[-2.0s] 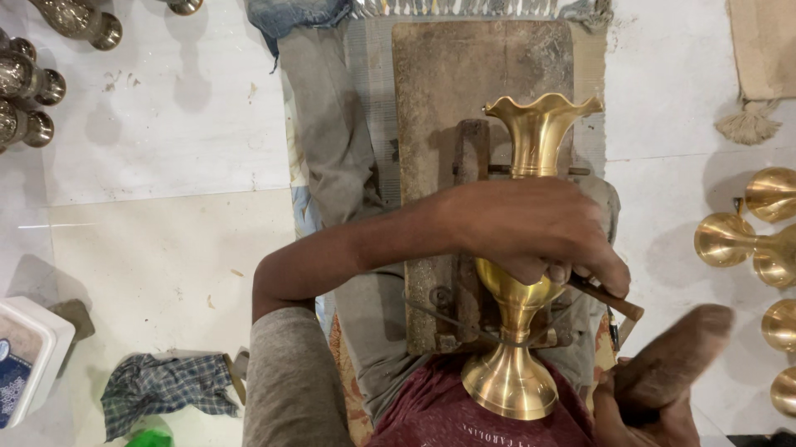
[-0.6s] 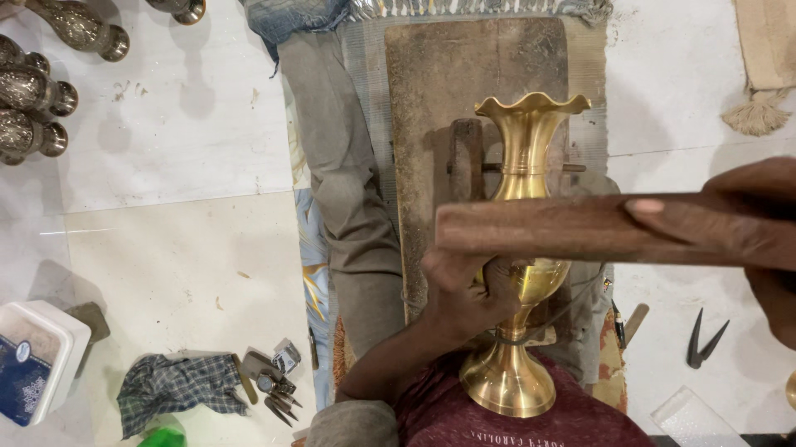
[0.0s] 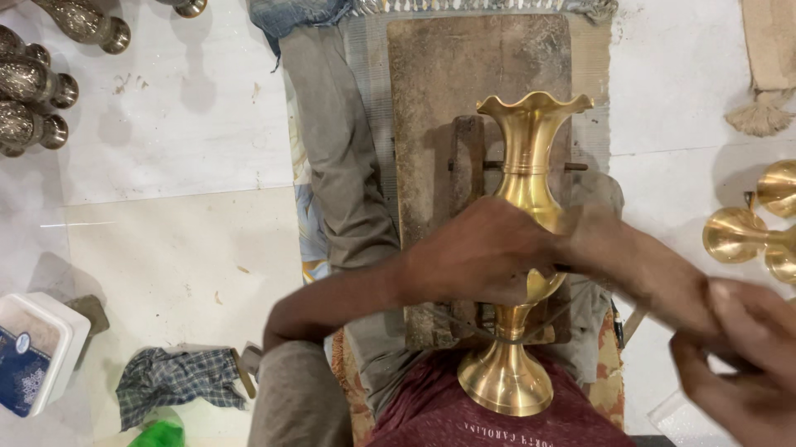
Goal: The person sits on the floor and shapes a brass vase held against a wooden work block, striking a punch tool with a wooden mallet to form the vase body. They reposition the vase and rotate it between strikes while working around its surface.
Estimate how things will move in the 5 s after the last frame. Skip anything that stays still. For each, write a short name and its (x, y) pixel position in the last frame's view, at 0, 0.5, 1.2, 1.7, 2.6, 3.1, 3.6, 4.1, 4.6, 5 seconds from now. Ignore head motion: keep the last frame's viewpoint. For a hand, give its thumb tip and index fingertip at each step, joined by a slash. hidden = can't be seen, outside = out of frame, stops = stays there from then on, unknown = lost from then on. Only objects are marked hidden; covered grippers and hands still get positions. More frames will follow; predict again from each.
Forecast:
wooden stick mallet: (653, 283) (634, 372) (676, 392) (670, 364) (613, 204) (605, 232) (650, 347) (619, 366) (658, 374) (643, 353)
small metal punch: (557, 263) (583, 318) (586, 315) (594, 299) (522, 244) (555, 274) (587, 303) (574, 321) (577, 315) (587, 301)
left hand: (549, 263)/(611, 266) (567, 281)/(593, 308) (575, 273)/(591, 301) (573, 274)/(601, 296) (508, 258)/(521, 230) (509, 270)/(540, 245) (555, 270)/(598, 287) (569, 282)/(579, 303) (567, 277)/(570, 297) (568, 278)/(592, 300)
right hand: (685, 327)/(703, 295) (618, 360)/(646, 351) (599, 361)/(603, 363) (601, 364)/(628, 356) (675, 284)/(682, 256) (671, 284)/(680, 256) (625, 360)/(658, 356) (597, 365)/(640, 386) (605, 340)/(601, 360) (592, 342)/(601, 352)

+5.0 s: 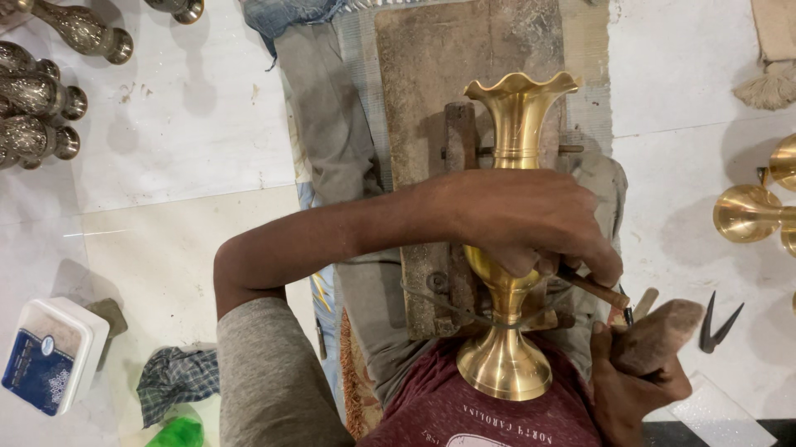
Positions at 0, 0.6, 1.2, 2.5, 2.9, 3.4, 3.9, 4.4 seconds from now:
wooden stick mallet: (655, 339) (734, 304) (738, 140) (688, 396) (653, 374) (711, 324) (749, 200) (697, 333)
small metal punch: (592, 287) (580, 264) (522, 240) (577, 311) (579, 308) (578, 277) (537, 252) (585, 288)
left hand: (572, 264)/(597, 285) (523, 244)/(602, 249) (505, 260)/(518, 225) (564, 278)/(569, 293) (561, 276)/(571, 292) (543, 259)/(592, 269) (525, 280)/(533, 242) (557, 274)/(591, 275)
right hand: (603, 329)/(612, 339) (658, 310)/(672, 313) (660, 225)/(674, 221) (600, 323)/(613, 334) (585, 326)/(599, 331) (638, 318)/(643, 325) (665, 253)/(683, 252) (634, 313)/(647, 305)

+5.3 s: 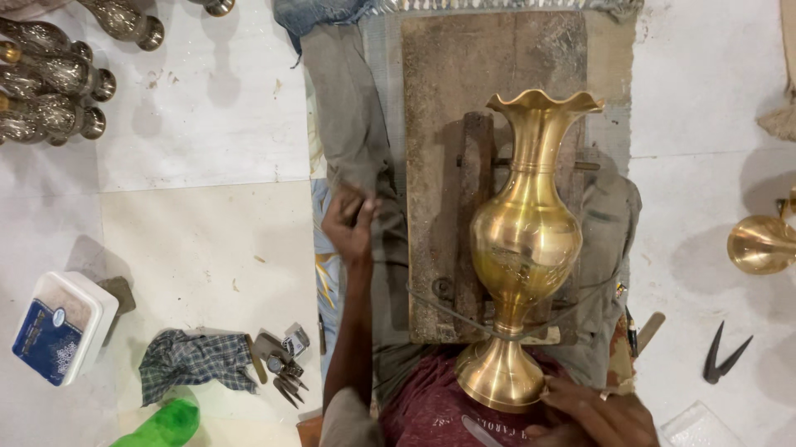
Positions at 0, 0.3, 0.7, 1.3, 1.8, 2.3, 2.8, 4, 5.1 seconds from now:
wooden stick mallet: (629, 401) (610, 411) (683, 302) (686, 203) (649, 161) (596, 133) (647, 161) (751, 190) (646, 183)
small metal punch: (354, 209) (328, 240) (516, 192) (559, 228) (524, 216) (521, 215) (532, 216) (548, 224) (521, 233)
left hand: (370, 189)/(362, 179) (342, 233)/(330, 222) (516, 210)/(529, 175) (529, 239)/(579, 203) (511, 239)/(532, 207) (513, 234)/(532, 204) (513, 258)/(535, 203) (516, 254)/(547, 208) (506, 238)/(523, 218)
right hand: (549, 418)/(551, 388) (554, 406)/(543, 381) (628, 356)/(635, 341) (711, 275)/(722, 243) (731, 200)/(713, 171) (709, 167)/(685, 143) (705, 191)/(696, 166) (723, 273)/(746, 242) (703, 211)/(698, 168)

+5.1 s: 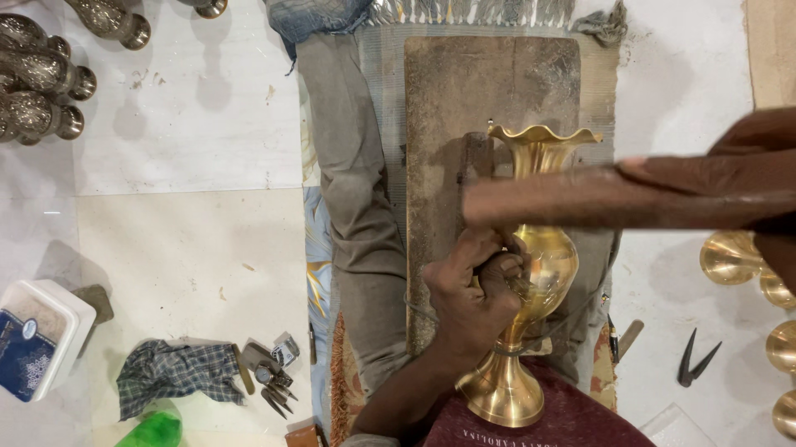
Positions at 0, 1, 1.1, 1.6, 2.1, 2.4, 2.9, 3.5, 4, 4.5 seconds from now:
wooden stick mallet: (628, 199) (763, 365) (687, 320) (699, 302) (630, 224) (608, 213) (606, 219) (636, 229) (623, 250) (677, 250)
small metal punch: (514, 246) (565, 277) (571, 278) (548, 262) (514, 255) (505, 244) (506, 256) (519, 257) (528, 262) (536, 266)
left hand: (499, 250)/(516, 232) (517, 273)/(580, 263) (529, 268)/(590, 268) (510, 268)/(566, 253) (507, 270)/(521, 241) (499, 258)/(515, 248) (497, 273)/(507, 249) (499, 276)/(521, 238) (505, 277)/(520, 249) (504, 295)/(535, 249)
right hand: (680, 227)/(675, 186) (707, 349)/(715, 310) (696, 361)/(708, 323) (655, 355)/(683, 307) (698, 277)/(654, 211) (699, 256)/(620, 190) (708, 240)/(637, 193) (691, 282)/(651, 232) (683, 298)/(653, 256) (672, 346)/(660, 315)

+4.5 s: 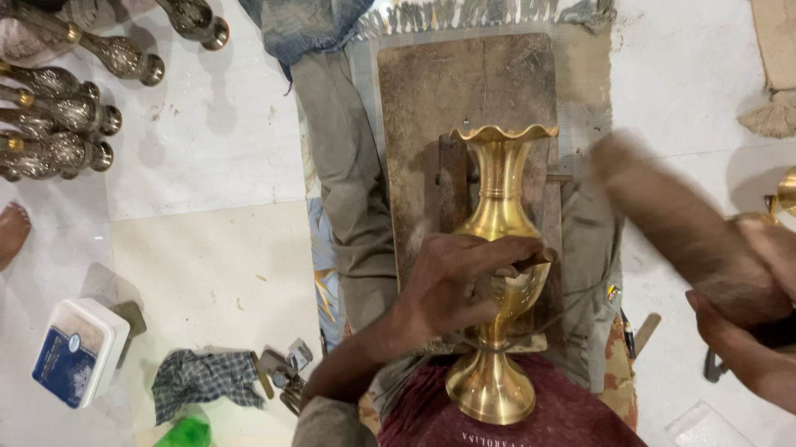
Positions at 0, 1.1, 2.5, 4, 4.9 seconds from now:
wooden stick mallet: (690, 236) (634, 375) (664, 241) (612, 253) (654, 356)
small metal punch: (532, 261) (562, 317) (519, 259) hidden (555, 300)
left hand: (503, 292)/(530, 244) (543, 300)/(580, 316) (498, 291)/(514, 241) (496, 289)/(509, 251) (510, 278)/(567, 296)
right hand: (692, 338)/(674, 306) (647, 382)/(633, 366) (711, 319)/(690, 255) (725, 286)/(660, 222) (635, 381)/(662, 347)

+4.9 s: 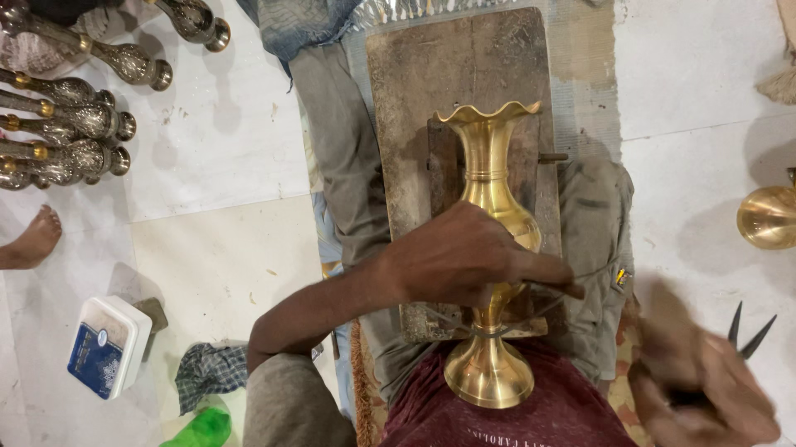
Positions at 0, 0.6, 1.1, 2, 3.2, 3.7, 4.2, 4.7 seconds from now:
wooden stick mallet: (669, 341) (654, 290) (629, 220) (621, 215) (614, 338) (601, 304) (595, 278) (526, 250)
small metal punch: (560, 286) (533, 264) (504, 255) (505, 256) (549, 297) (532, 279) hidden hidden
left hand: (514, 265)/(572, 280) (492, 278)/(540, 239) (497, 280)/(504, 245) (488, 290)/(494, 237) (533, 302)/(570, 282) (498, 295)/(530, 256) (480, 292)/(524, 263) (472, 288)/(473, 266)
right hand: (650, 367)/(676, 331) (611, 330)/(655, 294) (717, 289)/(651, 222) (681, 267)/(676, 210) (631, 382)/(654, 347) (582, 346)/(622, 304) (676, 336)/(671, 264) (653, 292)/(570, 236)

